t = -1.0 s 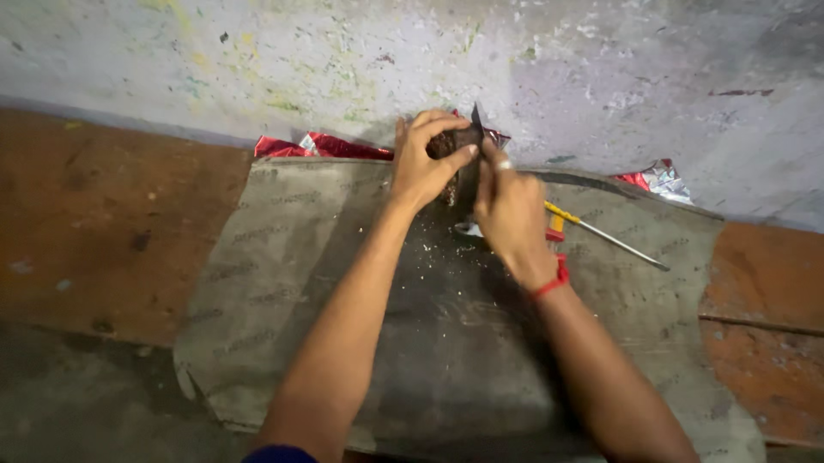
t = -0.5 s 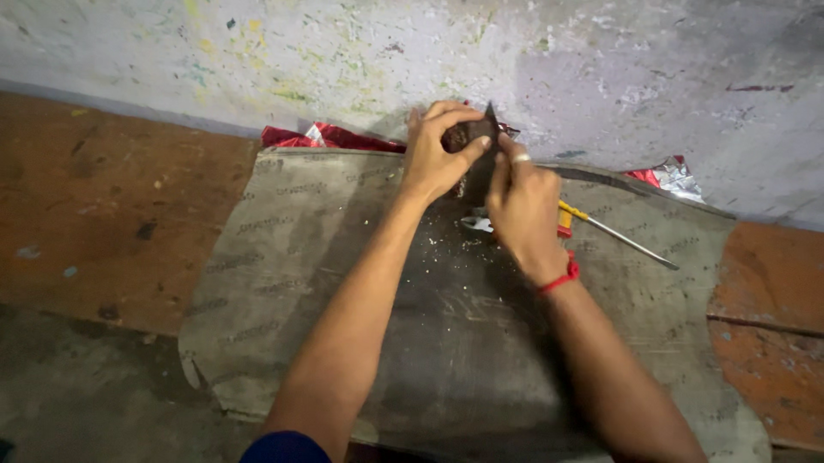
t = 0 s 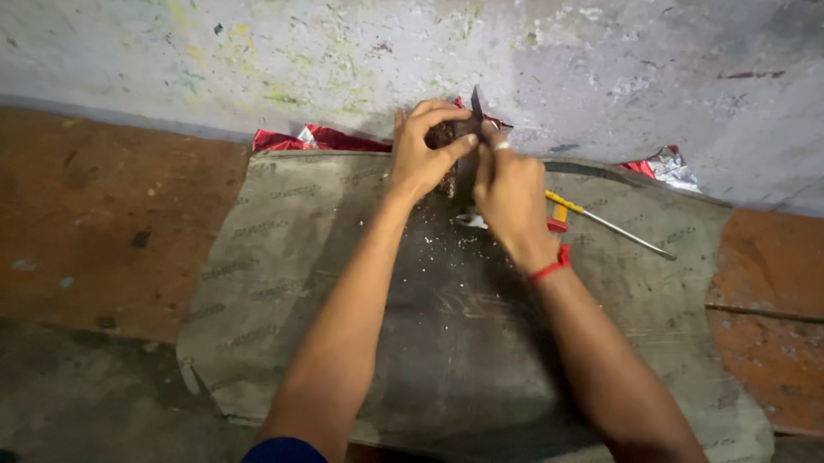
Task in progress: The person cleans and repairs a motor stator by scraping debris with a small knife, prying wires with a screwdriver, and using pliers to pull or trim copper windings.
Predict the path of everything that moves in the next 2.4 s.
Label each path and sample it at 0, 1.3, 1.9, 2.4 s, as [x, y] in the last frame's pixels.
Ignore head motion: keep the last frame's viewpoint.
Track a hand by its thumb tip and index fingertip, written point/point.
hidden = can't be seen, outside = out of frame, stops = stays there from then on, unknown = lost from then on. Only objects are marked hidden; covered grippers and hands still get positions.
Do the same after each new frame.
small dark knife blade: [480, 121] [527, 131] [493, 139] [492, 136]
left hand: [473, 143]/[465, 119] [461, 138]/[457, 114] [467, 142]/[431, 121] [468, 143]/[419, 121]
right hand: [485, 151]/[486, 128] [537, 158]/[541, 136] [496, 171]/[500, 147] [495, 169]/[501, 143]

